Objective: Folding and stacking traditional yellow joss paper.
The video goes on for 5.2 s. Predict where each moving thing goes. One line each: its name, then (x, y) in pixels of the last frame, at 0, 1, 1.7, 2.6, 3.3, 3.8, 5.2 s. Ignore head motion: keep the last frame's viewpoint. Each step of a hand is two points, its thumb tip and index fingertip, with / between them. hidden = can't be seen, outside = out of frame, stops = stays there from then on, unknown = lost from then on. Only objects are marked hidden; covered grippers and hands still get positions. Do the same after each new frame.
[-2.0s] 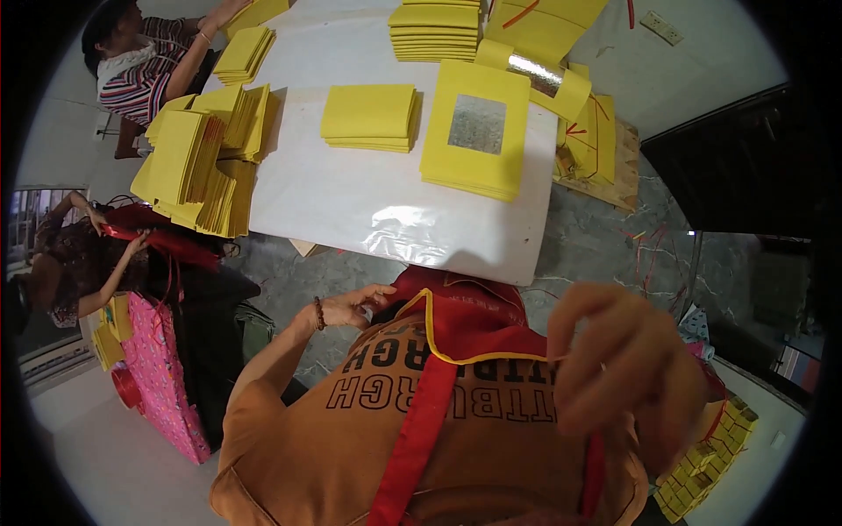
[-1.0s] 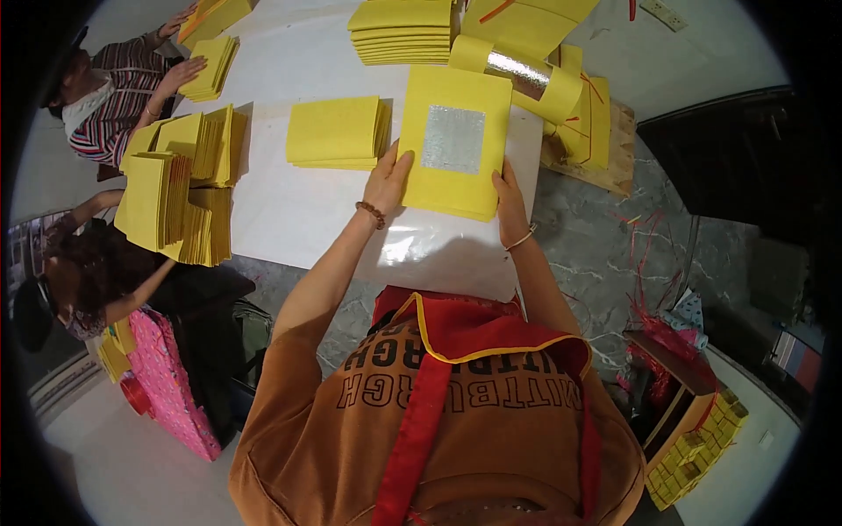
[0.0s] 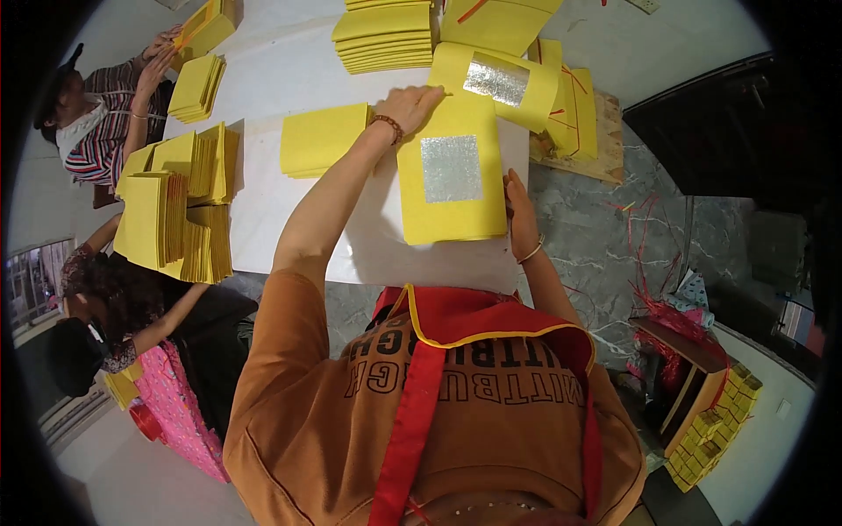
thick stack of yellow joss paper with silver foil: (451, 168) (451, 180) (448, 150) stops
thin bundle of yellow foil joss sheets: hidden hidden hidden (451, 184) (451, 185) (452, 182) (452, 213)
left hand: (445, 95)/(435, 92) (395, 141)/(396, 124) (391, 180)/(392, 154) (434, 245)/(438, 228) (430, 227)/(428, 224) (428, 232)/(429, 212) (415, 246)/(418, 234)
right hand: (511, 183)/(509, 170) (498, 178)/(497, 158) (519, 188)/(511, 167) (498, 210)/(488, 201) (506, 201)/(487, 202) (493, 208)/(490, 194) (491, 247)/(485, 236)

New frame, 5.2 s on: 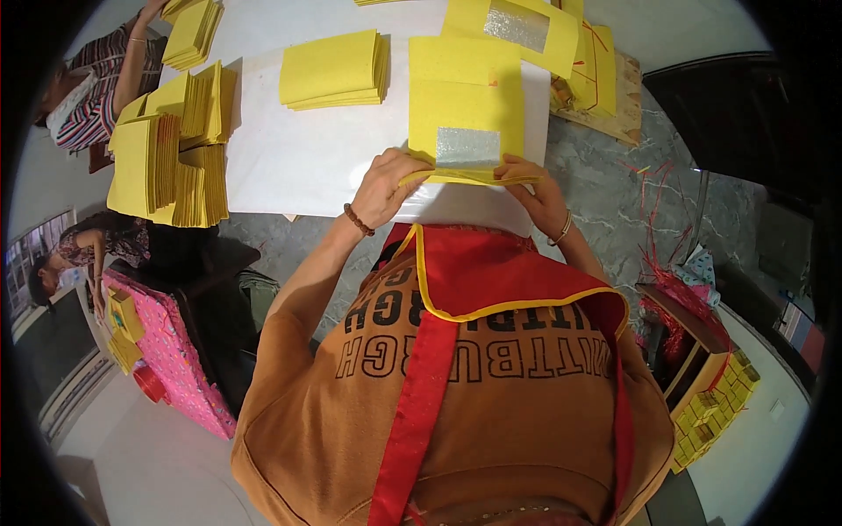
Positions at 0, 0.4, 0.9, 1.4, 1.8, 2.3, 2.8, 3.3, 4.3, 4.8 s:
thin bundle of yellow foil joss sheets: (467, 145) (471, 130) (472, 117) (469, 116) (471, 115) (466, 120) (330, 75) (337, 73) (335, 64) (335, 64)
left hand: (425, 178)/(428, 166) (428, 124)/(413, 140) (430, 115)/(413, 124) (483, 145)/(491, 115) (480, 148)/(487, 116) (468, 141)/(483, 114) (326, 92)/(350, 62) (339, 107)/(356, 74) (463, 176)/(467, 164) (459, 160)/(456, 158)
right hand: (508, 184)/(502, 171) (511, 143)/(511, 135) (507, 133)/(519, 119) (507, 136)/(516, 124) (474, 183)/(489, 147) (562, 145)/(548, 127) (540, 149)/(529, 139) (537, 148)/(529, 139) (509, 146)/(509, 136) (509, 142)/(510, 135)

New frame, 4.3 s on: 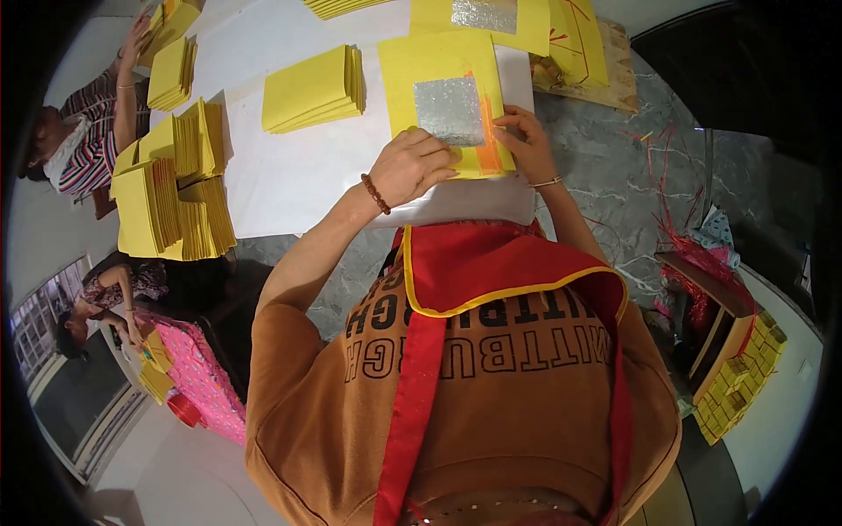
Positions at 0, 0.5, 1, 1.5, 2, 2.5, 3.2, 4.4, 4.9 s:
left hand: (452, 172)/(455, 160) (446, 157)/(444, 155) (436, 148)/(437, 149) (448, 176)/(469, 162) (448, 173)/(466, 155) (449, 184)/(471, 157) (442, 157)/(451, 138) (437, 147)/(446, 121) (423, 167)/(419, 126)
right hand: (497, 133)/(497, 123) (497, 130)/(497, 122) (515, 118)/(497, 117) (504, 144)/(494, 122) (510, 135)/(498, 119) (510, 138)/(499, 117) (518, 131)/(512, 119) (495, 139)/(514, 93) (485, 137)/(479, 118)

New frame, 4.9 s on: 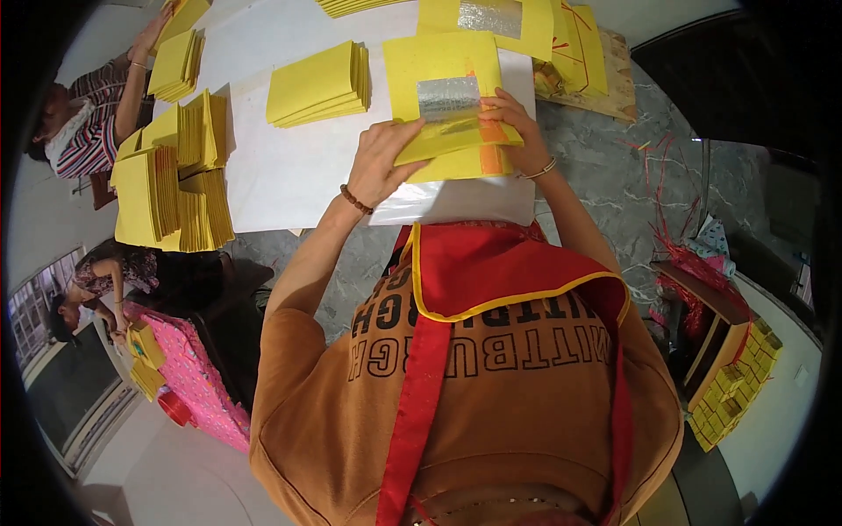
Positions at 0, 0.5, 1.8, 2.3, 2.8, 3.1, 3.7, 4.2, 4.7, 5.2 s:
bundle of yellow foil joss sheets with orange smear: (449, 101) (450, 104) (459, 125) (459, 135) (460, 148) (461, 147) (461, 150) (460, 151) (461, 153) (458, 138)
left hand: (426, 164)/(424, 123) (412, 132)/(411, 123) (416, 138)/(417, 136) (431, 143)/(434, 144) (427, 160)/(431, 166) (428, 164)/(432, 169) (430, 177)/(435, 182) (427, 183)/(435, 185) (403, 170)/(423, 155) (414, 166)/(424, 151)
right hand: (488, 137)/(482, 119) (486, 123)/(486, 101) (499, 138)/(496, 120) (502, 156)/(498, 139) (504, 169)/(501, 153) (507, 173)/(501, 149) (507, 173)/(501, 150) (507, 173)/(500, 149) (508, 172)/(501, 158) (507, 156)/(501, 143)

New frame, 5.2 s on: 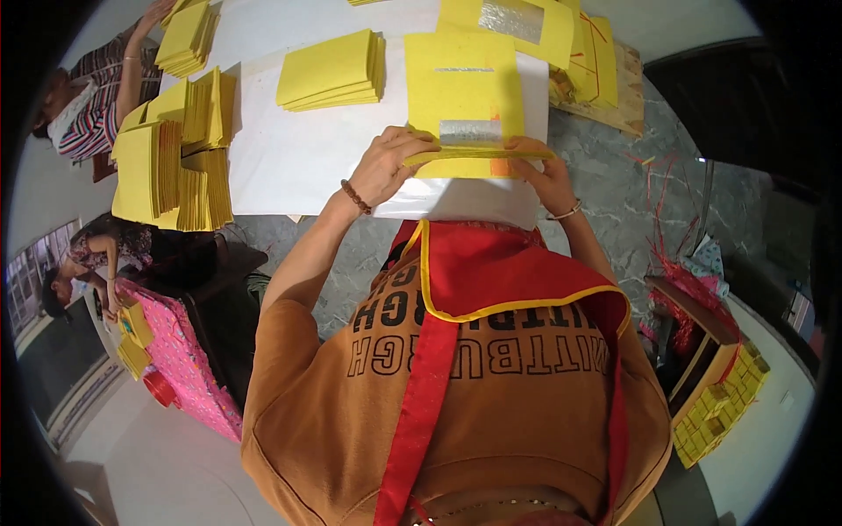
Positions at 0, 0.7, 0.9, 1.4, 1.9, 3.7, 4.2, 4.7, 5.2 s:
thin bundle of yellow foil joss sheets: (325, 66) (325, 66) (330, 66) (310, 124) (342, 160) (297, 185) (311, 179) (336, 179) (334, 174)
bundle of yellow foil joss sheets with orange smear: (471, 137) (479, 123) (480, 126) (483, 132) (486, 128) (488, 123) (492, 124) (480, 130) (474, 138)
left hand: (424, 161)/(435, 147) (341, 91)/(344, 66) (338, 94)/(345, 71) (309, 152)/(313, 128) (388, 189)/(352, 160) (279, 189)/(286, 172) (292, 171)/(296, 158) (301, 147)/(291, 135) (471, 131)/(471, 116)
right hand: (517, 159)/(513, 146) (521, 145)/(516, 136) (520, 146)/(515, 138) (525, 151)/(519, 143) (526, 149)/(521, 139) (529, 145)/(523, 134) (532, 146)/(528, 135) (520, 148)/(515, 137) (515, 153)/(542, 118)

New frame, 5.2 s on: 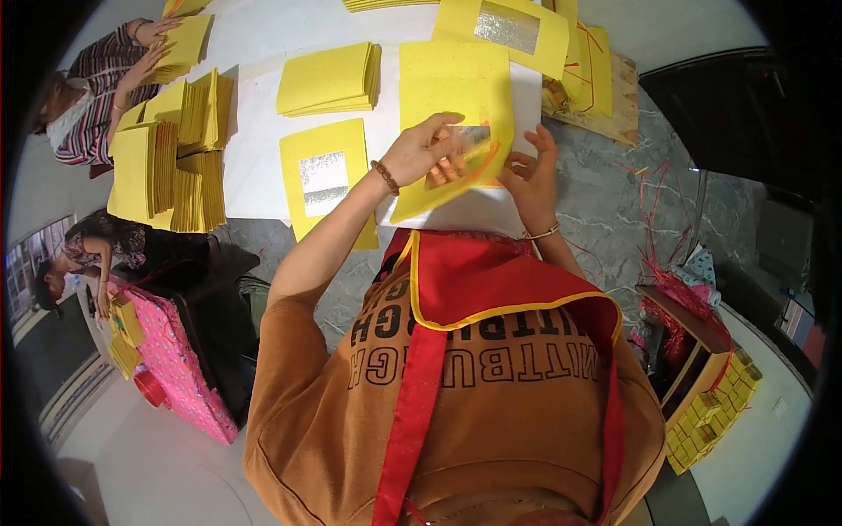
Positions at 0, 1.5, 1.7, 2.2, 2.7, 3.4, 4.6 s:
left hand: (460, 140)/(461, 126) (478, 107)/(480, 109) (476, 107)/(478, 106) (479, 112)/(486, 91) (486, 131)/(480, 102) (488, 129)/(485, 104) (484, 134)/(474, 105)
right hand: (503, 163)/(531, 128) (493, 108)/(478, 96) (492, 109)/(469, 102) (505, 110)/(469, 96) (504, 110)/(469, 97) (502, 111)/(471, 98) (496, 109)/(468, 98)

